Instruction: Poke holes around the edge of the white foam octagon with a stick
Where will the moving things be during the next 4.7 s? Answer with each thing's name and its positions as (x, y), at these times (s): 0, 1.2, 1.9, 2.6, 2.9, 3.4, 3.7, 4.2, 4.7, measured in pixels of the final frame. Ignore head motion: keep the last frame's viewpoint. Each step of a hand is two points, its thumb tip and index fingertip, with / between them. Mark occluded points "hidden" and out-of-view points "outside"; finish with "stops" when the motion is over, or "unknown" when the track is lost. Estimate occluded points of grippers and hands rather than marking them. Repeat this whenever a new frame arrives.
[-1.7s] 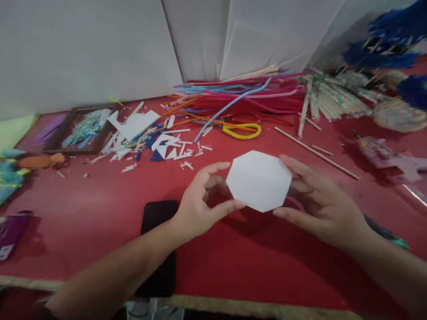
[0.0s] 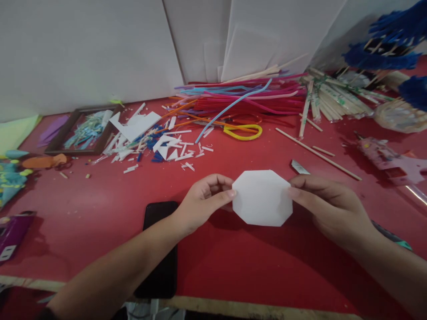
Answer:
white foam octagon: (262, 198) (261, 196) (271, 211) (254, 198) stops
left hand: (242, 192)/(233, 189) (238, 190)/(230, 199) (256, 231)/(251, 178) (253, 235)/(235, 174) (251, 223)/(234, 177) (247, 220)/(235, 178) (243, 219)/(236, 180) stops
right hand: (278, 188)/(285, 201) (283, 181)/(276, 192) (283, 182)/(276, 186) (284, 193)/(276, 178) (286, 218)/(280, 197) (284, 232)/(273, 213) (282, 239)/(269, 212) (283, 238)/(270, 211) (283, 237)/(272, 209)

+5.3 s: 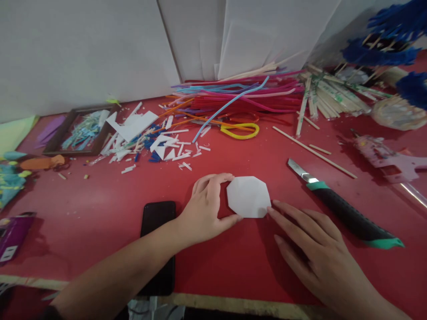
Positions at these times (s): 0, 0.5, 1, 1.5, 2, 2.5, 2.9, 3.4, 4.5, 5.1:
black and green utility knife: (346, 212) (346, 212) (346, 212) (346, 212) (334, 203) (312, 147) (311, 117) (319, 125) stops
short wooden stick: (320, 149) (320, 149) (320, 149) (320, 149) (320, 149) (320, 149) (320, 149) hidden (270, 164) (265, 186)
left hand: (240, 217)/(234, 180) (238, 216)/(233, 179) (223, 215)/(233, 176) (246, 223)/(233, 179) (245, 222)/(231, 177) (242, 225)/(235, 182) (239, 224)/(236, 182) (238, 221)/(239, 187) (248, 226)/(256, 204) (244, 220)/(256, 209)
right hand: (280, 236)/(266, 208) (284, 235)/(269, 209) (277, 239)/(258, 218) (280, 240)/(262, 209) (322, 213)/(322, 201) (301, 147)/(295, 140) (299, 119)/(303, 114) unknown

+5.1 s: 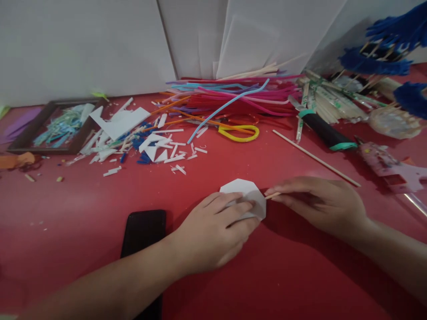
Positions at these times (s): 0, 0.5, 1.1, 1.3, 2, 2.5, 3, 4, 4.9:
left hand: (245, 233)/(257, 219) (238, 226)/(258, 220) (238, 227)/(258, 220) (240, 229)/(258, 221) (254, 252)/(259, 212) stops

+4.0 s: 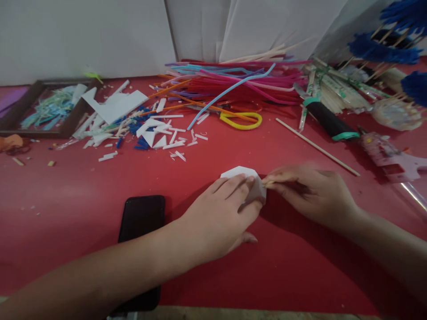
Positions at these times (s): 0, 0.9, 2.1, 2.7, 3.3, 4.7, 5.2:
short wooden stick: (270, 184) (269, 183) (273, 173) stops
left hand: (252, 238)/(261, 199) (253, 238)/(260, 199) (260, 220)/(249, 168) (255, 215)/(252, 167) (258, 214)/(248, 163) stops
right hand: (271, 183)/(266, 186) (271, 183)/(267, 186) (274, 171)/(268, 170) (271, 171)/(266, 173) (269, 172)/(264, 174) (272, 171)/(267, 173) (272, 170)/(268, 172)

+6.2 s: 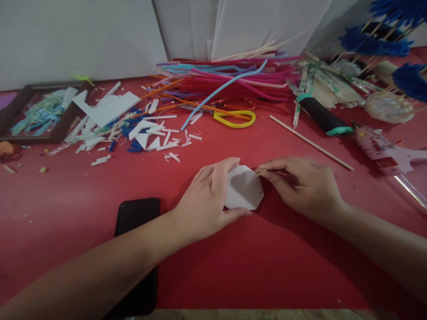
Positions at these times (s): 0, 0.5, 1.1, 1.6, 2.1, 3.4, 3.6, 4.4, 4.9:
short wooden stick: (262, 172) (263, 170) (262, 171) (262, 170) (276, 167) (264, 173) stops
left hand: (252, 214)/(243, 163) (253, 215)/(242, 163) (254, 217)/(243, 164) (253, 216)/(243, 164) (242, 208)/(244, 165) (236, 199)/(236, 160) stops
right hand: (264, 170)/(258, 173) (265, 169)/(257, 172) (263, 171)/(258, 175) (261, 171)/(257, 173) (271, 166)/(272, 168) (262, 173)/(258, 174) stops

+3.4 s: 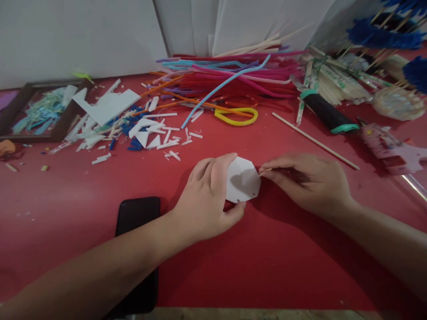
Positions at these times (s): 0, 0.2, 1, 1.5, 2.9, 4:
left hand: (237, 198)/(238, 158) (237, 198)/(238, 158) (238, 198)/(238, 157) (238, 198)/(238, 158) (246, 206)/(237, 159) (247, 205)/(237, 159)

